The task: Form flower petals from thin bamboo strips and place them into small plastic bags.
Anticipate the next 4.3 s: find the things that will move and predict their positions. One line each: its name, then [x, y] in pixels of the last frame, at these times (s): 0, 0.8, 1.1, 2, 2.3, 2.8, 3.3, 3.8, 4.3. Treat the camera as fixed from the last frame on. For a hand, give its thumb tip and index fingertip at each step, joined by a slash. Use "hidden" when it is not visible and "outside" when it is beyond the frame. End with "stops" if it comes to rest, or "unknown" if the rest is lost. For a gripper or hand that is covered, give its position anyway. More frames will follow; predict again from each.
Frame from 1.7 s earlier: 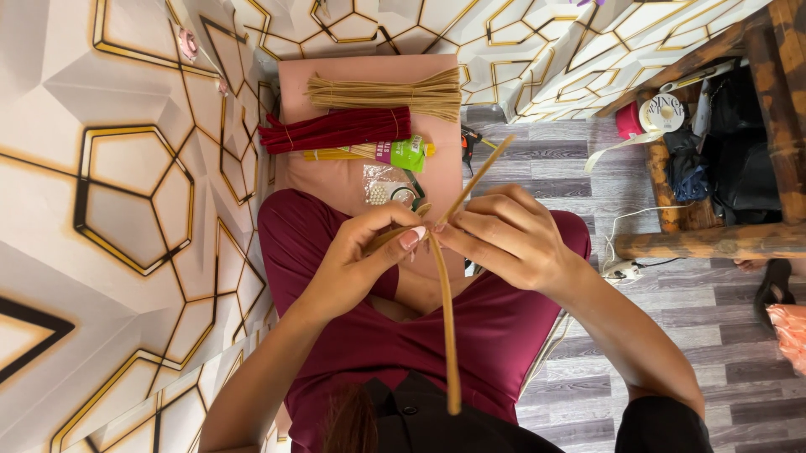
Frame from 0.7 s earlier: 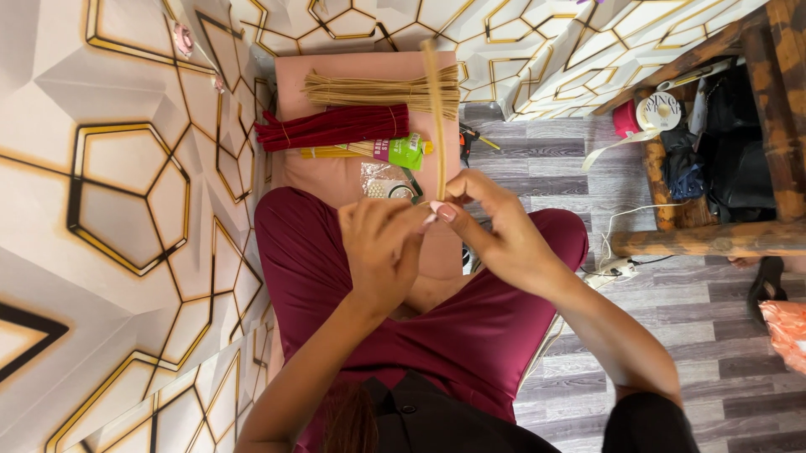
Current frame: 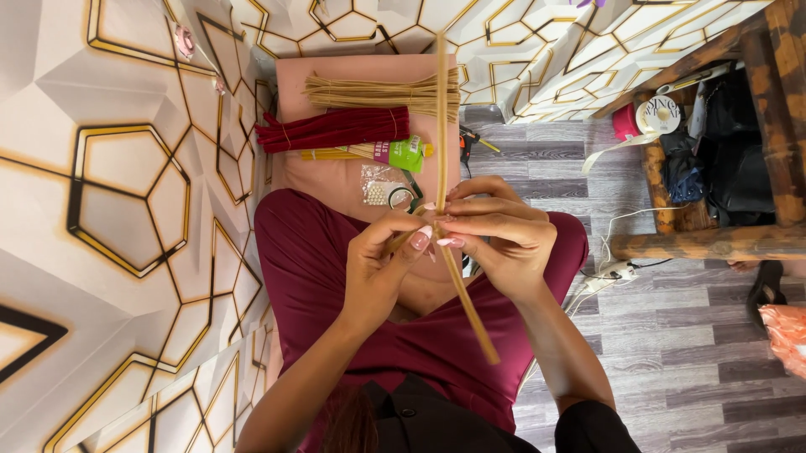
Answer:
tan pipe-cleaner petal: [437, 226] [441, 232] [450, 234] [444, 244] [447, 252] [448, 232] [412, 204] [399, 203] [393, 202]
left hand: [428, 235]/[437, 242] [429, 230]/[450, 237] [431, 240]/[440, 255] [440, 248]/[445, 259] [450, 257]/[448, 269] [350, 283]/[396, 216] [415, 200]/[414, 197] [410, 192]/[406, 194] [413, 207]/[404, 211]
right hand: [442, 236]/[446, 225] [451, 240]/[452, 229] [455, 234]/[457, 224] [452, 251]/[449, 245] [458, 253]/[458, 250] [480, 218]/[470, 219] [425, 190]/[424, 181] [415, 211]/[413, 212] [413, 221]/[408, 212]

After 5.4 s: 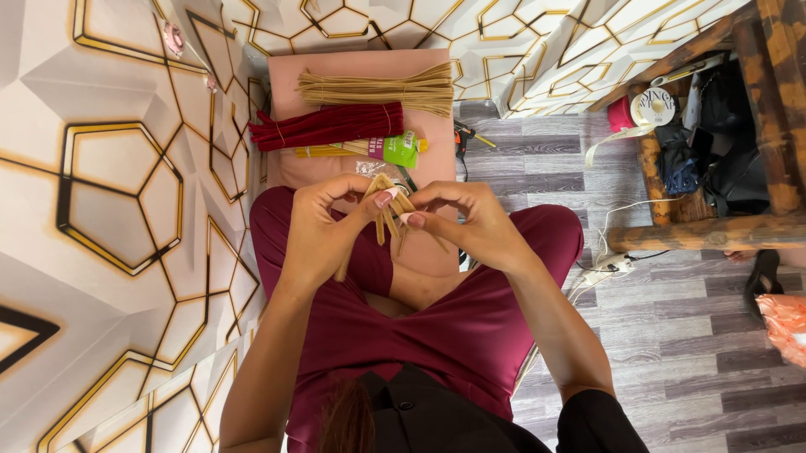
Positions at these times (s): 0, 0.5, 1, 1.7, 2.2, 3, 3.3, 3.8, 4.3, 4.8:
tan pipe-cleaner petal: [388, 201] [386, 200] [386, 199] [388, 195] [387, 203] [386, 198] [385, 198] [381, 195] [382, 196] [380, 216]
left hand: [400, 195]/[395, 197] [401, 208]/[391, 213] [405, 203]/[394, 209] [403, 210]/[391, 215] [401, 202]/[400, 210] [399, 193]/[403, 203] [398, 189]/[400, 208] [384, 182]/[390, 174] [382, 182]/[401, 189] [385, 206]/[377, 223]
right hand: [412, 220]/[403, 211] [414, 211]/[411, 210] [409, 220]/[407, 221] [411, 219]/[407, 217] [411, 211]/[404, 221] [396, 219]/[391, 231] [398, 218]/[393, 230] [389, 210]/[377, 225] [392, 209]/[382, 228] [393, 223]/[384, 241]

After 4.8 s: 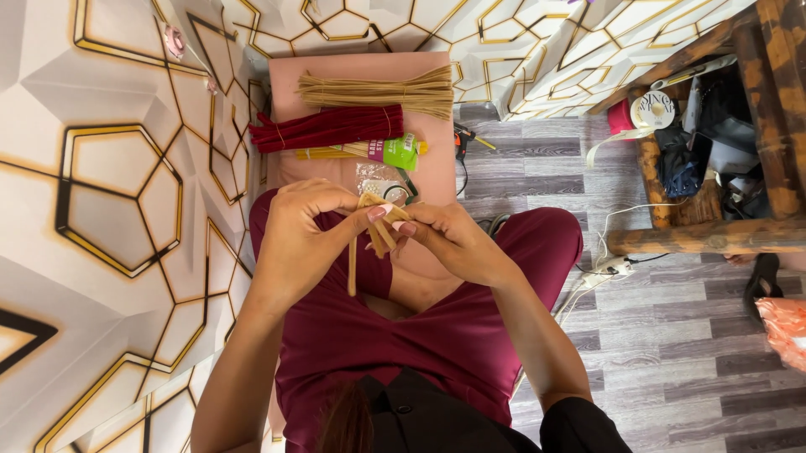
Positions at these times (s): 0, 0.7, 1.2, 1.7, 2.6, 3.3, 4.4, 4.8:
tan pipe-cleaner petal: [382, 216] [382, 202] stops
left hand: [387, 207]/[379, 223] [379, 182]/[383, 189] [369, 178]/[370, 175] [390, 192]/[385, 195] [388, 184]/[396, 188] [379, 181]/[376, 172] [394, 201]/[394, 190] [401, 198]/[399, 186]
right hand: [395, 223]/[385, 241] [388, 206]/[358, 212] [383, 209]/[380, 230] [389, 205]/[384, 235] [408, 201]/[399, 228] [395, 208]/[399, 235] [411, 201]/[400, 239] [403, 205]/[394, 235]

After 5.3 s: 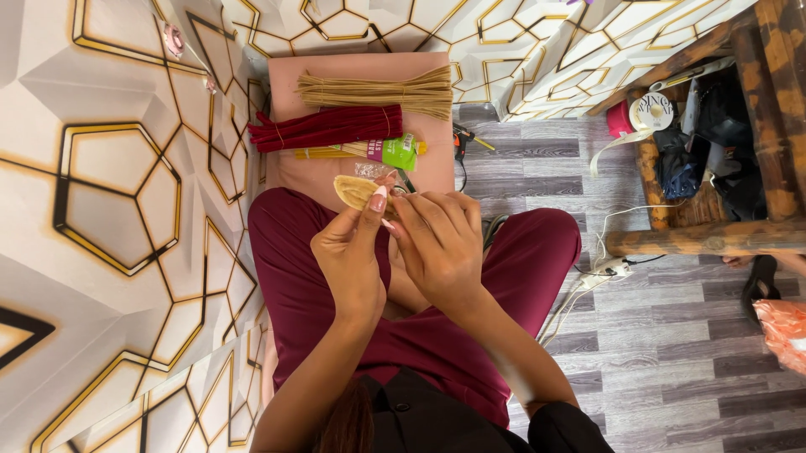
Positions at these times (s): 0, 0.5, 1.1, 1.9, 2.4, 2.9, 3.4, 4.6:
tan pipe-cleaner petal: [366, 196] [372, 197] [365, 202] [369, 207] [373, 205] [372, 202] [383, 196] [382, 195]
left hand: [389, 192]/[386, 178] [396, 197]/[395, 183] [385, 204]/[389, 198] [387, 196]/[387, 193] [355, 184]/[369, 183] [398, 197]/[395, 196] [417, 215]/[414, 208] [413, 198]/[411, 195]
right hand: [387, 221]/[392, 201] [395, 213]/[388, 219] [387, 222]/[376, 226] [401, 222]/[391, 227] [398, 219]/[391, 230] [402, 220]/[393, 226] [403, 221]/[396, 235] [405, 209]/[407, 209]

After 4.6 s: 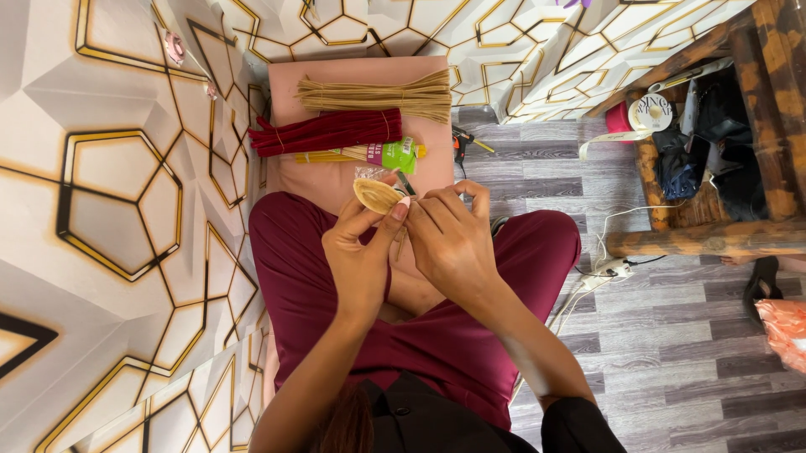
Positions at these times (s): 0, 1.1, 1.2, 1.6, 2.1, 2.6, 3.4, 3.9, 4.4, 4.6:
tan pipe-cleaner petal: [382, 199] [392, 218] [389, 218] [386, 221] [392, 220] [406, 227] [404, 213] [429, 269] [417, 235] [424, 264]
left hand: [412, 202]/[410, 199] [385, 220]/[386, 204] [384, 214]/[386, 210] [376, 211]/[375, 215] [372, 213]/[367, 221] [389, 232]/[399, 230] [397, 222]/[395, 217] [432, 274]/[443, 286] [419, 248]/[420, 240] [420, 261]/[425, 273]
right hand: [405, 212]/[407, 212] [399, 211]/[409, 216] [400, 212]/[407, 218] [397, 212]/[401, 217] [403, 213]/[408, 208] [400, 246]/[398, 237] [400, 229]/[412, 229] [437, 272]/[423, 260] [425, 236]/[426, 231] [427, 255]/[425, 245]

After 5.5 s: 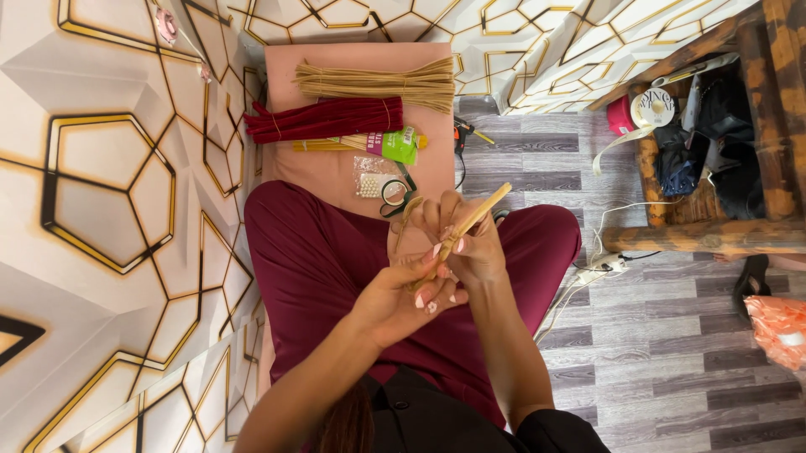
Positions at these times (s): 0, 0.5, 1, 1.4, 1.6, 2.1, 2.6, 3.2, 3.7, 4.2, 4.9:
tan pipe-cleaner petal: [441, 252] [421, 215] [420, 265] [417, 217] [420, 209] [444, 251] [423, 204] [442, 252] [436, 230] [429, 237] [397, 206]
left hand: [437, 250]/[449, 270] [416, 224]/[418, 216] [434, 259]/[442, 266] [404, 219]/[409, 207] [414, 216]/[414, 205] [437, 251]/[445, 272] [420, 217]/[420, 208] [440, 246]/[445, 255] [430, 231]/[430, 228] [421, 237]/[400, 241] [415, 206]/[415, 195]
right hand: [448, 246]/[454, 238] [421, 218]/[428, 212] [433, 243]/[424, 238] [428, 203]/[430, 204] [426, 202]/[430, 204] [452, 245]/[451, 238] [427, 200]/[437, 194] [461, 215]/[450, 223] [447, 236]/[448, 227] [432, 247]/[426, 245] [410, 236]/[400, 242]

